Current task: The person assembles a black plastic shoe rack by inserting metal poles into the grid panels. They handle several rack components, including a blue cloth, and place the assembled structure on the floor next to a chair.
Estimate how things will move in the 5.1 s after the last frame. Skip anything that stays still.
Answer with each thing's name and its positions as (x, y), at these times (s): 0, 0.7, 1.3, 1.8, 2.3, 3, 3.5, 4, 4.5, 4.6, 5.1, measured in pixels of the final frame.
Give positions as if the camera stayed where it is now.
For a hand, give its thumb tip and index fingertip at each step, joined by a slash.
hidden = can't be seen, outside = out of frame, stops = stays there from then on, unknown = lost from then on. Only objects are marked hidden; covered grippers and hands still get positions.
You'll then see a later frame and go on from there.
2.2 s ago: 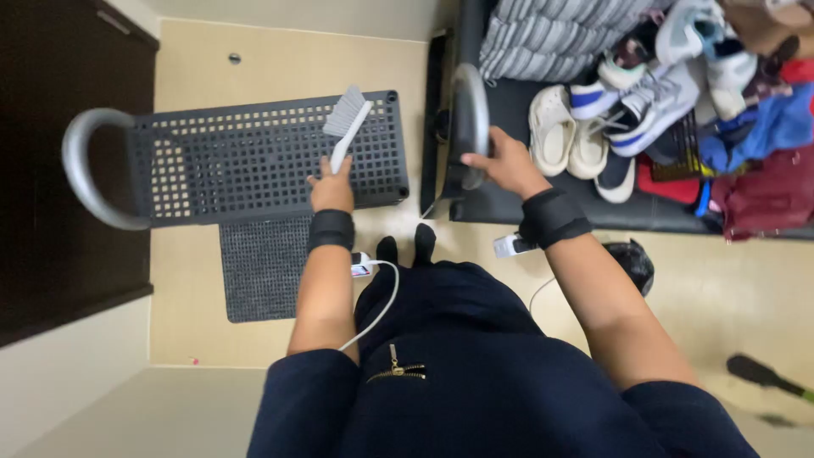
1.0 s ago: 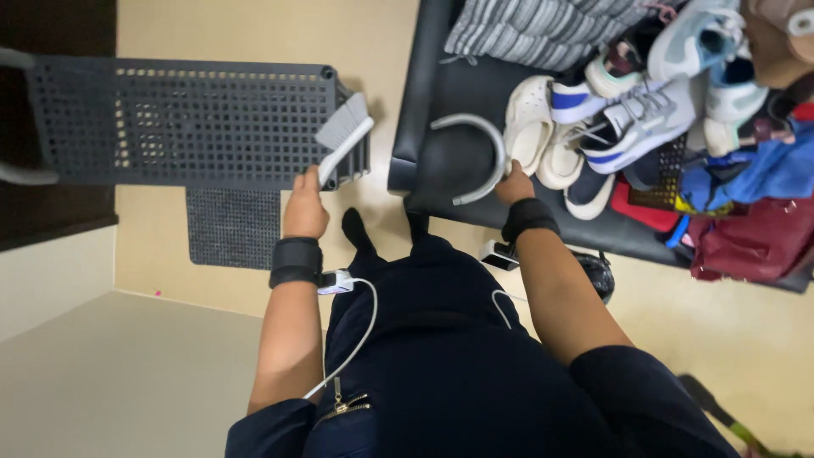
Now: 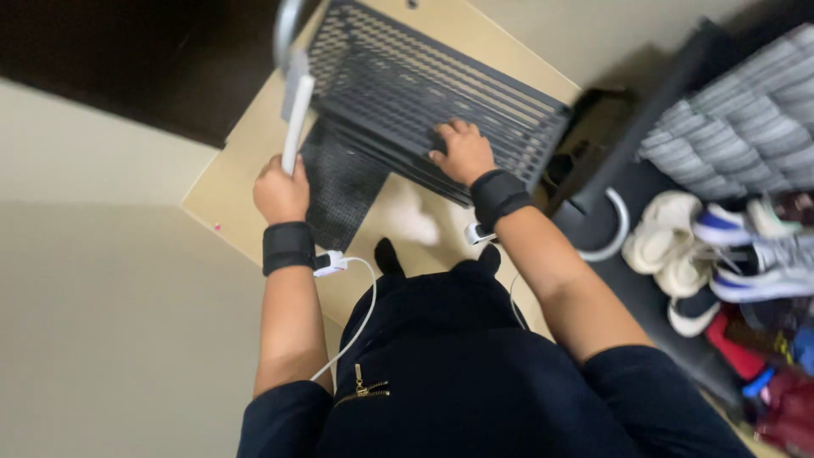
white hand brush with gray bristles: (296, 108) (309, 25) (343, 12) (362, 23) (366, 19) (364, 19) outside (507, 113) (652, 201) (654, 212) (615, 200)
curved silver rack handle: (287, 25) (274, 24) outside outside outside outside outside (501, 126) (638, 264) (659, 279) (716, 302)
black plastic grid shoe rack: (432, 102) (414, 102) (421, 96) (423, 98) (427, 102) (430, 106) (436, 114) (478, 106) stops
left hand: (297, 156)/(287, 161) (270, 67)/(254, 31) (292, 37)/outside (300, 45)/(303, 6) (303, 47)/(307, 8) (305, 47)/(306, 5) (288, 2)/outside (448, 122)/(469, 94) (622, 233)/(632, 205) (630, 245)/(639, 212) (606, 240)/(611, 236)
right hand: (432, 157)/(437, 128) (356, 139)/(341, 94) (362, 132)/(338, 98) (366, 139)/(342, 101) (369, 143)/(344, 104) (373, 145)/(346, 105) (375, 146)/(354, 109) (502, 149)/(549, 127) (607, 299)/(615, 309) (625, 318)/(631, 325) (669, 330)/(678, 344)

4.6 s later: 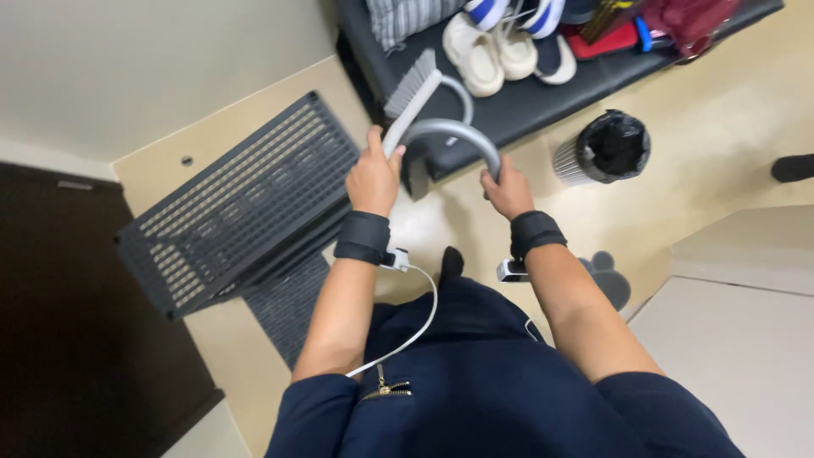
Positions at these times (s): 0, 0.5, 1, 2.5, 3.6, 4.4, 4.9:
white hand brush with gray bristles: (411, 99) (406, 112) (419, 83) (402, 92) stops
curved silver rack handle: (458, 130) (504, 93) (507, 87) (513, 65) (395, 56) (402, 69) (440, 64)
blue and gray cloth: hidden outside outside outside outside (484, 122) (460, 141)
left hand: (402, 149)/(377, 130) (421, 147)/(420, 141) (444, 112)/(440, 87) (511, 85)/(500, 69) (419, 97)/(395, 84) (413, 87)/(391, 74) (438, 171)/(446, 131)
right hand: (482, 171)/(494, 168) (510, 139)/(528, 136) (521, 113)/(542, 107) (591, 47)/(587, 27) outside (503, 142)/(491, 137) (460, 158)/(450, 159)

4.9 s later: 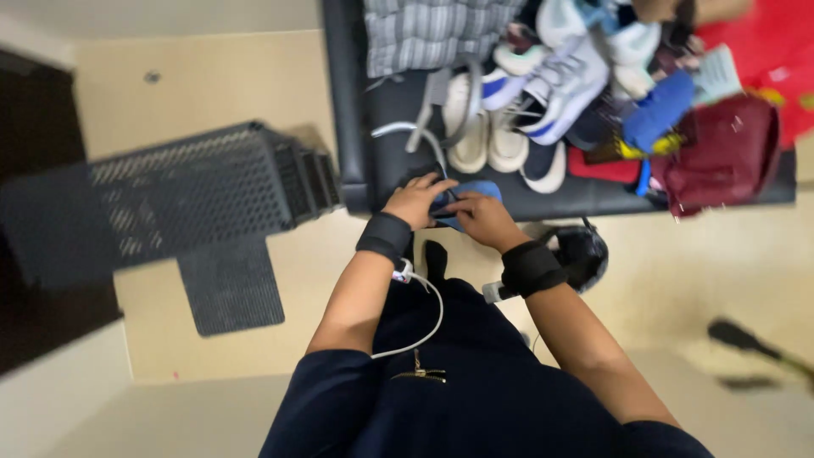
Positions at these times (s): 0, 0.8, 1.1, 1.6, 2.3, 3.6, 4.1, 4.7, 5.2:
black plastic grid shoe rack: (159, 204) (174, 240) (181, 230) (194, 207) (219, 194) (220, 188) (171, 251) (198, 242) (202, 242)
blue and gray cloth: (466, 201) (138, 397) (35, 411) (60, 258) (170, 235) stops
left hand: (432, 218)/(455, 181) (127, 393)/(109, 387) (46, 408)/(28, 429) (31, 283)/outside (115, 255)/(77, 265) (98, 265)/(109, 267) (138, 333)/(107, 329) (148, 319)/(153, 319) (152, 318)/(158, 319)
right hand: (459, 214)/(448, 209) (293, 236)/(296, 214) (293, 230)/(298, 202) (296, 210)/(308, 181) (325, 197)/(355, 190) (299, 189)/(312, 161) (81, 357)/(51, 334) (120, 337)/(117, 330) (132, 337)/(129, 330)

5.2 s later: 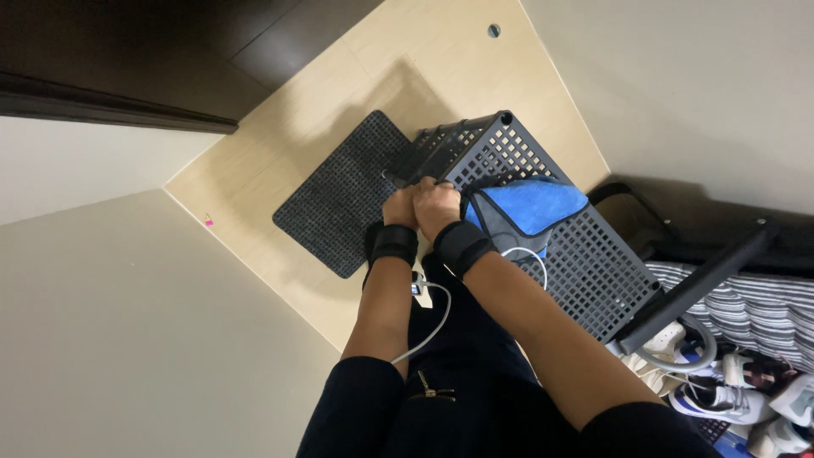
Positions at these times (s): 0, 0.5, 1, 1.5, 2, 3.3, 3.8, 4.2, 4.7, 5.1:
black plastic grid shoe rack: (549, 232) (542, 250) (557, 240) (566, 237) (581, 230) (548, 177) (526, 176) (531, 170) (548, 182) (550, 198)
left hand: (423, 194)/(420, 196) (415, 198)/(415, 196) (394, 186)/(413, 170) (434, 193)/(444, 164) (444, 181)/(457, 152) (587, 307)/(595, 294) (577, 306)/(581, 297) (585, 314)/(584, 303) (634, 297)/(633, 283) (658, 242)/(648, 232)
right hand: (424, 204)/(424, 196) (424, 211)/(425, 204) (436, 197)/(431, 188) (438, 203)/(434, 174) (580, 260)/(591, 237) (541, 288)/(553, 278) (529, 284)/(530, 284) (526, 287)/(529, 286) (584, 290)/(591, 281) (623, 274)/(646, 256)

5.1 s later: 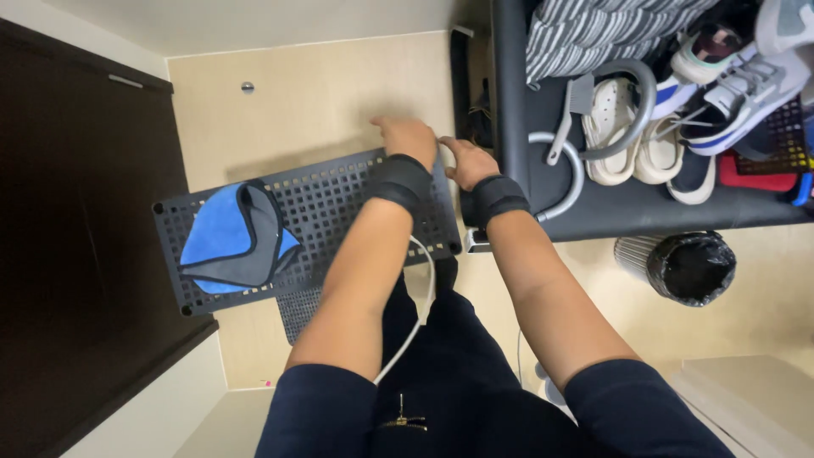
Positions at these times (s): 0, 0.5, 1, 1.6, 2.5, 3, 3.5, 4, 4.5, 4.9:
black plastic grid shoe rack: (309, 226) (312, 241) (312, 258) (305, 244) (316, 186) (326, 198) (331, 205) (329, 198) (334, 196) (323, 195)
short gray metal pole: hidden hidden hidden hidden (217, 291) (213, 318) (218, 319) (192, 298) (206, 303) (314, 315)
left hand: (416, 133)/(407, 133) (440, 162)/(437, 145) (446, 182)/(430, 182) (421, 194)/(412, 176) (281, 241)/(304, 208) (252, 283)/(251, 281) (240, 308)/(201, 303) (200, 287)/(191, 279) (225, 291)/(215, 291) (322, 297)/(309, 284)
right hand: (446, 172)/(442, 137) (444, 172)/(439, 151) (448, 186)/(442, 178) (450, 186)/(432, 162) (431, 227)/(435, 209) (437, 232)/(447, 226) (438, 255)/(451, 248) (443, 250)/(456, 240) (443, 246)/(456, 237) (444, 264)/(451, 228)

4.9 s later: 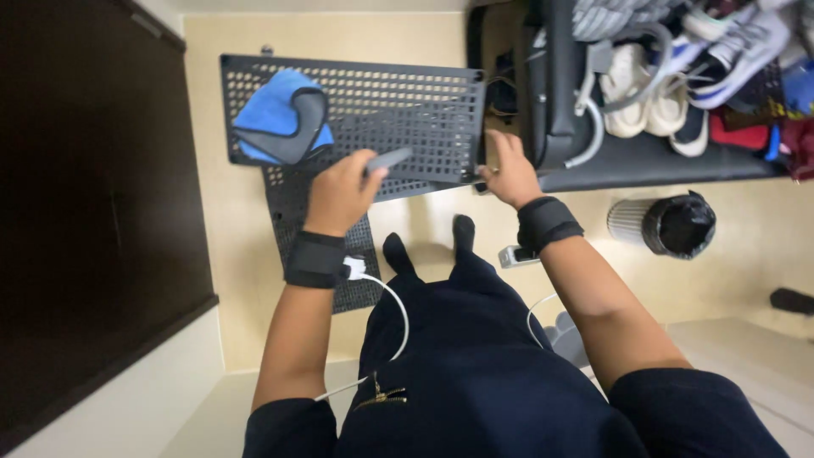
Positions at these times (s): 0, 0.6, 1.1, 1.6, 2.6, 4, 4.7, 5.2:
black plastic grid shoe rack: (354, 125) (354, 125) (354, 125) (354, 125) (354, 125) (355, 90) (395, 81) (429, 87)
short gray metal pole: (387, 160) (625, 153) (638, 150) (646, 122) (651, 107) stops
short gray metal pole: (480, 187) (480, 187) (480, 187) (480, 187) hidden hidden (535, 139) (674, 137)
left hand: (380, 169)/(367, 158) (618, 156)/(638, 115) (624, 169)/(635, 139) (605, 169)/(610, 146) (520, 172)/(521, 160) (402, 152)/(427, 116) (462, 134)/(474, 108) (580, 118)/(585, 102)
right hand: (483, 172)/(492, 135) (613, 186)/(614, 170) (632, 177)/(635, 178) (637, 149)/(644, 143) (610, 147)/(615, 135) (482, 160)/(481, 162) (548, 152)/(564, 152) (661, 164)/(670, 168)

